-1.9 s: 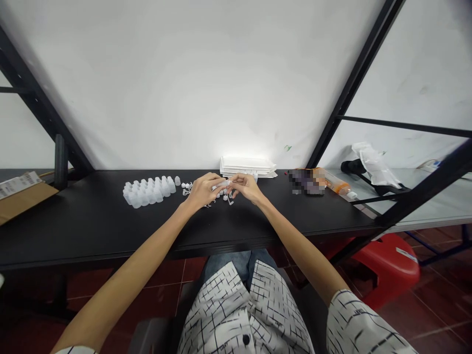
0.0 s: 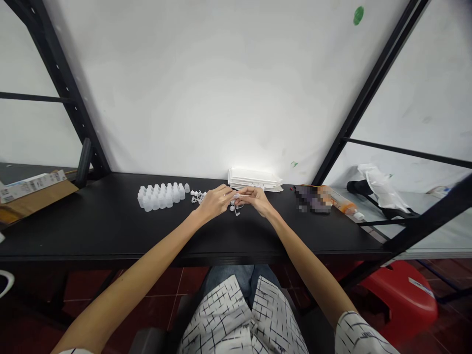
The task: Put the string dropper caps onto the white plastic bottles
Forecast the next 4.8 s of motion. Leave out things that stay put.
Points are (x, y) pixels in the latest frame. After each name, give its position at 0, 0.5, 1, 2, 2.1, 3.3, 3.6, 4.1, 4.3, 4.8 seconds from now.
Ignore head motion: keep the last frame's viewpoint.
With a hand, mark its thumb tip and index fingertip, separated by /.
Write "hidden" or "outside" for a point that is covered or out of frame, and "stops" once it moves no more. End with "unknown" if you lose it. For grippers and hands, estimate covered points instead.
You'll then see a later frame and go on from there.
small white plastic bottle: (230, 196) (230, 195) (233, 196) (231, 195) (232, 196) (231, 196) (228, 194) (219, 186) (221, 188) (225, 196)
white cap string with ring: (236, 195) (236, 194) (239, 195) (238, 193) (238, 194) (236, 195) (234, 190) (224, 184) (225, 187) (229, 193)
white dropper cap: hidden hidden hidden hidden hidden hidden hidden (232, 208) (233, 205) (238, 193)
left hand: (232, 196)/(237, 195) (233, 197)/(237, 196) (232, 197)/(238, 196) (234, 197)/(239, 194) (233, 197)/(239, 194) (232, 196)/(236, 194) (232, 194)/(231, 189) (220, 187)/(223, 184) (226, 185)/(223, 191) (232, 196)/(227, 198)
right hand: (238, 197)/(238, 195) (239, 199)/(238, 195) (240, 197)/(240, 194) (240, 198)/(237, 195) (240, 198)/(237, 195) (237, 197)/(236, 196) (245, 185)/(242, 186) (234, 204)/(233, 204) (234, 205)/(232, 206) (241, 188)/(242, 191)

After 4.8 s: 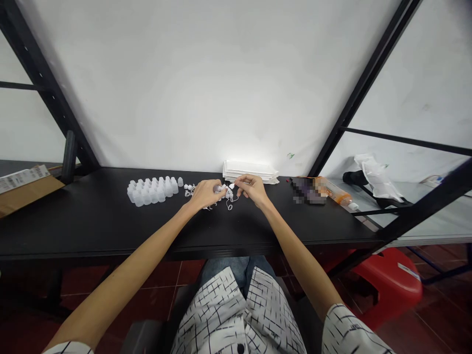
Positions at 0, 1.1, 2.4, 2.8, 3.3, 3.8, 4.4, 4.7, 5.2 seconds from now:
right hand: (235, 181)/(236, 183) (232, 182)/(234, 185) (228, 194)/(230, 189) (228, 190)/(228, 189) (226, 189)/(227, 191) (225, 191)/(225, 195) (224, 190)/(226, 190) (226, 188)/(231, 197) (226, 193)/(227, 193)

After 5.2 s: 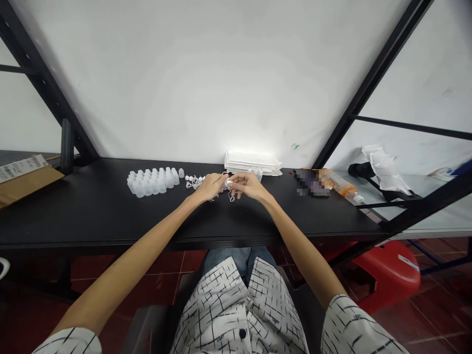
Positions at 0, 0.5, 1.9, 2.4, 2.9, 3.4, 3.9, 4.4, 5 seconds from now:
right hand: (228, 185)/(229, 185) (227, 185)/(229, 187) (225, 186)/(228, 190) (225, 187)/(228, 189) (231, 179)/(232, 178) (230, 179)/(230, 178) (237, 172)/(236, 172) stops

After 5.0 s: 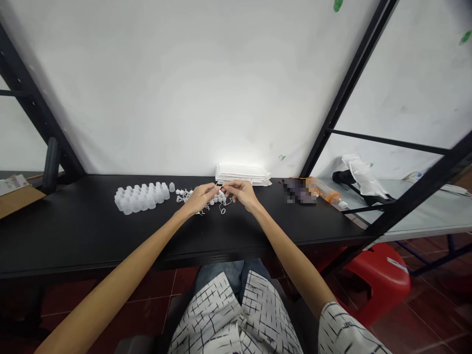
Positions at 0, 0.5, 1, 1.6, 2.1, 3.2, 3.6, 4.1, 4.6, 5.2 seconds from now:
small white plastic bottle: (214, 193) (214, 193) (213, 193) (214, 194) (216, 195) (269, 181) (255, 190) stops
white cap string with ring: (220, 187) (221, 187) (221, 187) (220, 188) (220, 188) (290, 200) stops
white dropper cap: (219, 191) (219, 192) (219, 192) (219, 193) (221, 192) (272, 175) (258, 183) stops
right hand: (224, 187)/(223, 187) (225, 186)/(225, 187) (225, 186)/(225, 187) (223, 188)/(223, 190) (220, 192)/(222, 195) (271, 172)/(268, 172) (263, 182)/(259, 181) (258, 182)/(255, 180) stops

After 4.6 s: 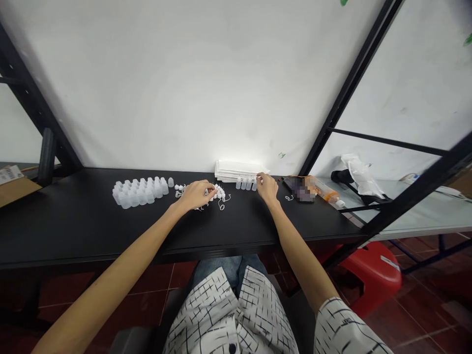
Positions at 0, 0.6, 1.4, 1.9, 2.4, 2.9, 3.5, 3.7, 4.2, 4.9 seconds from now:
small white plastic bottle: hidden hidden hidden (149, 185) (157, 183) (203, 175) (217, 191) stops
left hand: (216, 190)/(214, 193) (214, 190)/(213, 192) (202, 181)/(201, 182) (152, 187)/(149, 186) (162, 185)/(162, 185) (209, 175)/(213, 174) (218, 188)/(226, 189) (217, 190)/(226, 189) (218, 191)/(228, 186) (218, 193)/(229, 185)
right hand: (259, 179)/(256, 176) (256, 179)/(255, 177) (255, 176)/(253, 176) (251, 178)/(249, 179) (244, 181)/(242, 184) (226, 202)/(226, 203) (224, 194)/(225, 195) (224, 195)/(224, 195) (223, 196)/(225, 193) (221, 198)/(224, 195)

